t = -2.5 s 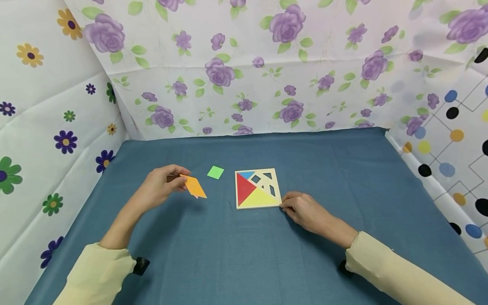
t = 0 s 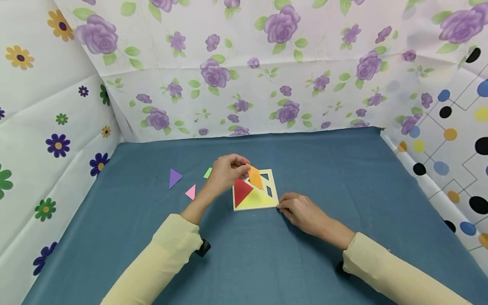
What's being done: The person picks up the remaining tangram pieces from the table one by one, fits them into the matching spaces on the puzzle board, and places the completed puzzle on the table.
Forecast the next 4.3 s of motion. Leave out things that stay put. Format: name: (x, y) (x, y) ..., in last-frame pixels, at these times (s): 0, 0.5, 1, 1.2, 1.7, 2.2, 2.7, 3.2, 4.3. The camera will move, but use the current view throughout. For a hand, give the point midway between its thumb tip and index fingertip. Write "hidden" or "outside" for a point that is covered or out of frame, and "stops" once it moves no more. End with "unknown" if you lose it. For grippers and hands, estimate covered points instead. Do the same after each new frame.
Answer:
orange parallelogram tangram piece: (255, 177) (263, 182) (266, 186) (268, 187) (270, 188) stops
left hand: (248, 167) (256, 171) (260, 175) stops

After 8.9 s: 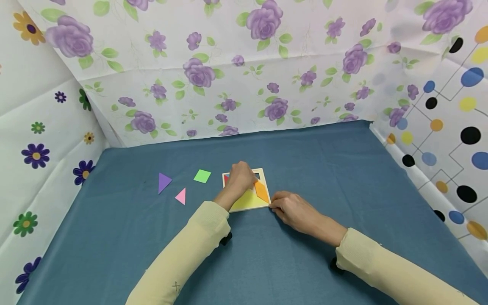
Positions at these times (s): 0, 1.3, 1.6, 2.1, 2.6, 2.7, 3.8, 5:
left hand: (253, 180) (252, 181) (251, 181) (252, 180) (251, 181) (251, 181) (255, 185) (238, 179)

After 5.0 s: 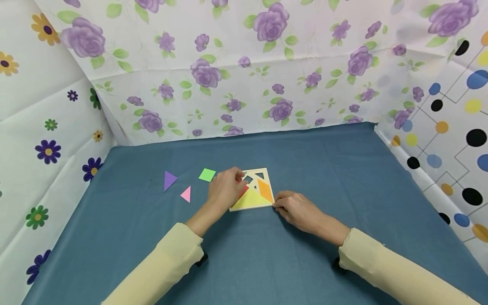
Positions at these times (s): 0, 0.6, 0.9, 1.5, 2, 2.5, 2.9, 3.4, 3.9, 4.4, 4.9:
left hand: (242, 178) (220, 179) (210, 177) (204, 171) (204, 167) (205, 166) (207, 168) stops

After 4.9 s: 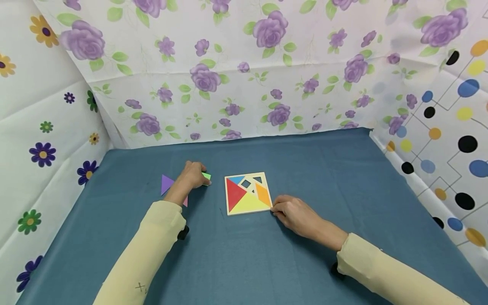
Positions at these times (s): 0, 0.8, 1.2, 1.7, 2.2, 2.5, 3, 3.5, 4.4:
green square tangram piece: (205, 177) (204, 179) (203, 180) (200, 180) (200, 182) (203, 181) (209, 178) (215, 174) (230, 172)
left hand: (206, 175) (206, 176) (204, 173) (201, 175) (200, 176) (202, 176) (207, 174) (212, 170) (225, 167)

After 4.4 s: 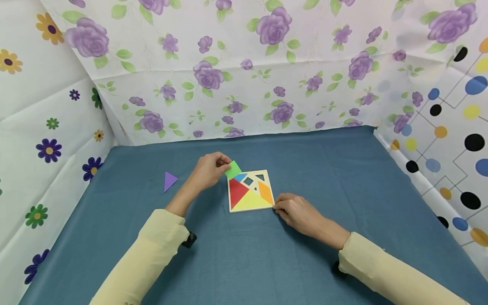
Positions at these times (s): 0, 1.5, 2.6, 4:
green square tangram piece: (233, 169) (241, 173) (248, 176) (250, 179)
left hand: (228, 165) (237, 167) (244, 171) (243, 172)

